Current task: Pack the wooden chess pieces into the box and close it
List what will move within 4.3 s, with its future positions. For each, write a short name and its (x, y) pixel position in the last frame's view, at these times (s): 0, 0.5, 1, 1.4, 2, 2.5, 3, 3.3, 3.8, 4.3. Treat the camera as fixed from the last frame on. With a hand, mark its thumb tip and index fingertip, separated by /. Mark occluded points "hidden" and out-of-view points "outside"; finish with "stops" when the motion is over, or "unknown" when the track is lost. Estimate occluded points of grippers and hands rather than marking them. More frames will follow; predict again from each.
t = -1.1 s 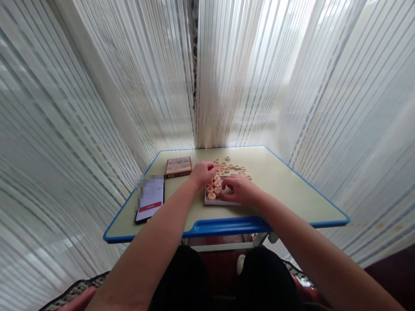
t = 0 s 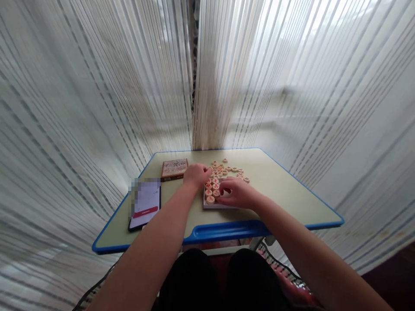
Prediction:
round wooden chess piece with red character: hidden hidden hidden hidden (204, 167) (218, 166) (228, 169) (228, 171) stops
left hand: (211, 168)/(207, 174) (210, 166)/(208, 172) (204, 165)/(207, 166) (200, 174)/(207, 169) (207, 170)/(206, 165) (223, 164)/(217, 167) (230, 166)/(226, 174) (229, 165)/(230, 172) (229, 169)/(226, 171) (229, 171)/(227, 172)
right hand: (219, 197)/(224, 196) (216, 198)/(222, 195) (231, 171)/(229, 173) (229, 174)/(223, 173) (226, 173)/(226, 177) (229, 175)/(229, 166) (226, 176)/(227, 169) (229, 172)/(231, 167) (229, 175)/(229, 169) (230, 177)/(231, 172)

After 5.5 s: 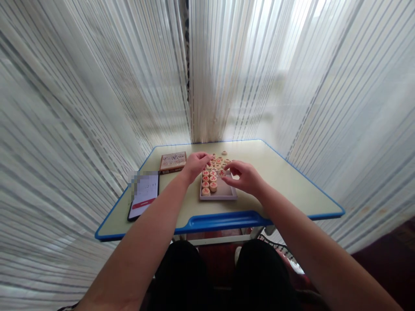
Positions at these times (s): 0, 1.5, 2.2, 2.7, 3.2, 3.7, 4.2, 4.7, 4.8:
round wooden chess piece with red character: (222, 173) (217, 193) (215, 193) stops
left hand: (214, 156)/(213, 160) (211, 166)/(213, 167) (208, 163)/(210, 166) stops
right hand: (224, 177)/(224, 172) (222, 192)/(222, 189) (221, 193)/(223, 188) (220, 193)/(224, 186) (226, 162)/(218, 161) (226, 161)/(223, 160) (221, 163)/(220, 161) stops

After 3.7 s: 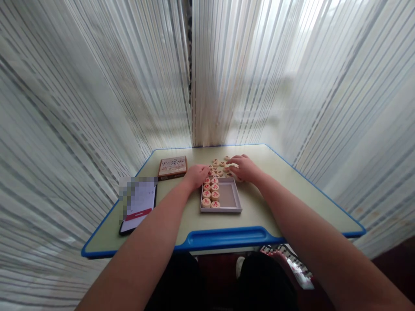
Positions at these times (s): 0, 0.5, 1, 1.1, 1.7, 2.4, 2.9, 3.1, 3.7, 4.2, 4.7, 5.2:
round wooden chess piece with red character: hidden hidden hidden hidden (217, 166) (218, 167) (223, 174) (216, 198) (210, 207) (209, 209) (214, 213) (214, 213)
left hand: (207, 168)/(211, 175) (208, 168)/(211, 176) (207, 168)/(211, 175) (207, 168)/(210, 175) (214, 164)/(214, 164) (216, 163)/(215, 165) (209, 157)/(211, 164) (210, 159)/(211, 165) (212, 160)/(213, 165) (211, 159)/(212, 164) (211, 163)/(211, 167) (214, 164)/(215, 175)
right hand: (229, 167)/(226, 166) (224, 169)/(222, 167) (224, 170)/(224, 168) (223, 170)/(223, 168) (220, 166)/(218, 163) (219, 168)/(219, 161) (221, 175)/(220, 171) (220, 198)/(217, 192) (219, 205)/(217, 199) (220, 201)/(219, 196) (233, 167)/(228, 166) (240, 165)/(241, 167)

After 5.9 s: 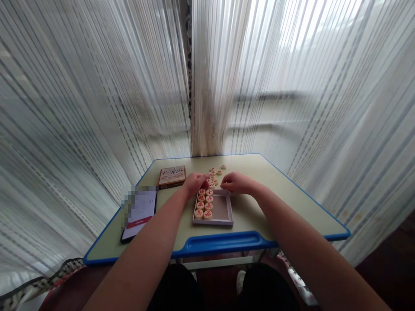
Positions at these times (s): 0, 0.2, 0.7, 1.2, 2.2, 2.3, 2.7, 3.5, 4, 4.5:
round wooden chess piece: hidden hidden hidden hidden (223, 179) (223, 179) (223, 180) (218, 186) (218, 172) (205, 176)
left hand: (211, 173)/(208, 186) (212, 174)/(208, 186) (213, 176)/(211, 186) (209, 168)/(213, 180) (221, 180)/(220, 189) (222, 180)/(220, 189) (220, 181)/(217, 190) (217, 182)/(215, 189) (217, 174)/(215, 174) (204, 173)/(204, 181)
right hand: (222, 185)/(222, 188) (229, 172)/(229, 175) (235, 173)/(233, 173) (220, 179)/(214, 180) (226, 180)/(224, 178) (226, 180)/(224, 178) (225, 182)/(222, 179) (220, 190)/(221, 187) (219, 173)/(219, 169) (223, 172)/(220, 164)

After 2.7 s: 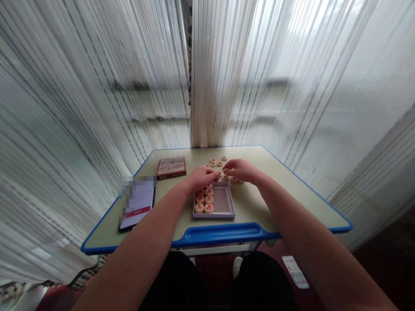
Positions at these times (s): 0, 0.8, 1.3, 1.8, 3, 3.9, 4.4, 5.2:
round wooden chess piece: (224, 172) (219, 178) (219, 163) (206, 167) hidden hidden hidden hidden
round wooden chess piece with dark character: hidden hidden hidden hidden hidden (225, 176) (224, 176) (219, 183)
left hand: (221, 172)/(218, 181) (218, 173)/(215, 180) (218, 165)/(216, 165) (204, 165)/(204, 172) (206, 172)/(203, 177) stops
right hand: (226, 174)/(223, 171) (221, 182)/(222, 179) (220, 164)/(220, 161) (224, 163)/(221, 156) (228, 170)/(223, 169) (225, 174)/(224, 174) (227, 174)/(223, 172) (224, 186)/(217, 181)

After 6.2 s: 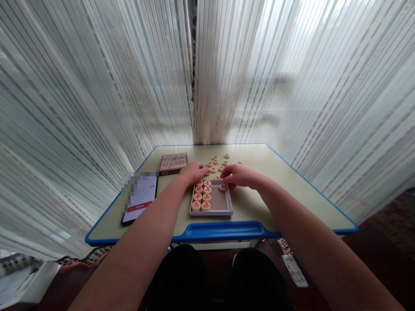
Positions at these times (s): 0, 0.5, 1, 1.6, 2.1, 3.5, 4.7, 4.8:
left hand: (208, 169)/(204, 175) (205, 165)/(203, 172) (205, 166)/(203, 172) (206, 167)/(203, 173) (207, 166)/(204, 173) (207, 166)/(204, 173) (218, 162)/(216, 167) (219, 163)/(216, 168)
right hand: (224, 182)/(221, 179) (222, 185)/(219, 184) (222, 187)/(218, 185) (222, 187)/(220, 185) (223, 186)/(220, 184) (220, 178)/(218, 179) (219, 164)/(222, 159) (218, 164)/(222, 159)

